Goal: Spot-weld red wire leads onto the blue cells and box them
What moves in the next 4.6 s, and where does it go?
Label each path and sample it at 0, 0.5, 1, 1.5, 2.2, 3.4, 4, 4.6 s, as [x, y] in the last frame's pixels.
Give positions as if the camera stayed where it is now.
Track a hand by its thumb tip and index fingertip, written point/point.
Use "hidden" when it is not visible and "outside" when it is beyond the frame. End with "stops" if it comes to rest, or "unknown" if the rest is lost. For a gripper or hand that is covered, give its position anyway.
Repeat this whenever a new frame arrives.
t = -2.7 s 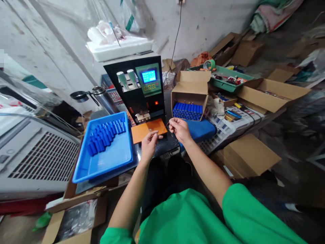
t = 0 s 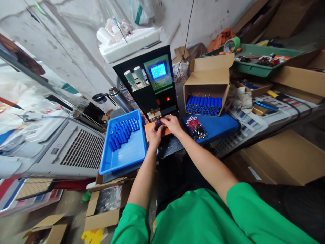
left hand: [163, 125]/[162, 122] [162, 125]/[162, 123] [162, 125]/[162, 123] [162, 125]/[161, 122] [157, 131]/[159, 132] [160, 131]/[162, 127] [163, 127]/[163, 126] [163, 125]/[162, 124]
right hand: [161, 118]/[162, 121] [160, 119]/[160, 121] [160, 119]/[159, 121] [160, 121]/[162, 122] [162, 122]/[167, 126] [163, 125]/[166, 127] [165, 122]/[168, 124] [166, 117]/[170, 120]

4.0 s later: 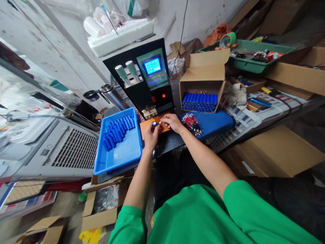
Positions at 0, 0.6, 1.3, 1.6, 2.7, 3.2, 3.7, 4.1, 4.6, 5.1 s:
blue cylindrical cell: [153, 127] [154, 123] [154, 123] [154, 123] [154, 123] [156, 124] [157, 125] [183, 99] [181, 95] hidden
right hand: [160, 119]/[164, 122] [161, 115]/[165, 118] [155, 116]/[157, 120] [155, 117]/[157, 120] [177, 107]/[175, 116] [163, 122]/[163, 122] [158, 125]/[156, 120] [181, 100]/[181, 95] [180, 97]/[179, 96] [186, 102]/[183, 98]

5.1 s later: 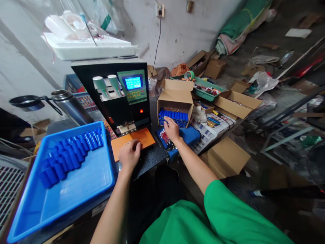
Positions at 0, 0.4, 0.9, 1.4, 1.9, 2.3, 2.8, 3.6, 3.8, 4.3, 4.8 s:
red and black wire lead: hidden hidden [168, 130] [172, 122] [168, 127] [153, 143] [143, 154] [139, 152] [141, 151] [150, 142] [141, 137]
left hand: [139, 142]/[138, 141] [140, 142]/[138, 140] [140, 141]/[137, 140] [140, 141]/[137, 140] [145, 145]/[143, 142] [152, 150]/[151, 146] [144, 154]/[144, 154] [81, 170]/[78, 162] [81, 172]/[77, 166] [135, 143]/[134, 143] [138, 142]/[138, 139]
right hand: [166, 121]/[162, 117] [174, 129]/[172, 131] [168, 128]/[169, 131] [170, 119]/[173, 123] [167, 116]/[169, 122] [152, 130]/[156, 137] [143, 150]/[145, 151] [137, 153]/[140, 155] [137, 152]/[141, 154] [147, 141]/[149, 143] [141, 134]/[143, 137]

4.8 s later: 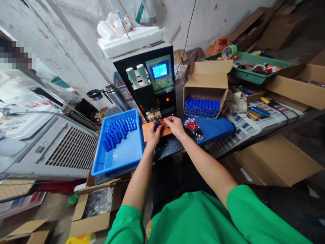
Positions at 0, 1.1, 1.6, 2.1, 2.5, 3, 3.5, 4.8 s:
left hand: [161, 125]/[161, 123] [160, 125]/[160, 122] [160, 125]/[160, 121] [154, 127]/[154, 127] [160, 132]/[160, 133] [159, 133]/[159, 134] [159, 132]/[159, 133] [160, 128]/[159, 125]
right hand: [163, 118]/[165, 122] [157, 118]/[159, 121] [160, 121]/[162, 122] [160, 120]/[166, 126] [160, 119]/[166, 125] [159, 122]/[164, 126] [159, 127]/[162, 128] [163, 117]/[167, 122]

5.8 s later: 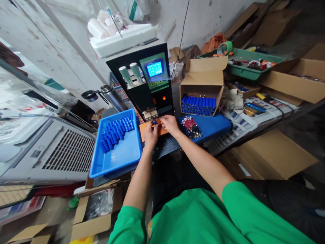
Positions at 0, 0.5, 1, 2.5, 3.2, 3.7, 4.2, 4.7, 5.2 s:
blue cylindrical cell: [153, 125] [154, 125] [153, 124] [156, 125] [183, 97] hidden hidden hidden hidden
right hand: [158, 116]/[161, 122] [155, 119]/[157, 122] [155, 119]/[157, 122] [157, 125]/[157, 121] [184, 99]/[184, 96] [189, 100]/[186, 97] [189, 115]/[190, 117] [190, 113]/[192, 118] unknown

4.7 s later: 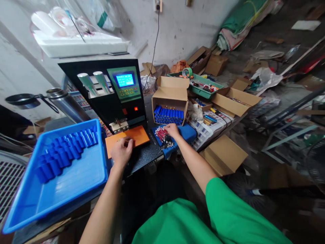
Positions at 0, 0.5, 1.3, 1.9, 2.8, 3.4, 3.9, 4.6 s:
red and black wire lead: [165, 128] [167, 125] [170, 119] [167, 117] [142, 141] [130, 149] [130, 146] [135, 140]
left hand: [132, 139]/[131, 138] [131, 139]/[131, 139] [132, 140]/[130, 139] [132, 139]/[131, 139] [142, 146]/[140, 142] [134, 151]/[132, 155] [101, 157]/[99, 155] [95, 149]/[91, 146]

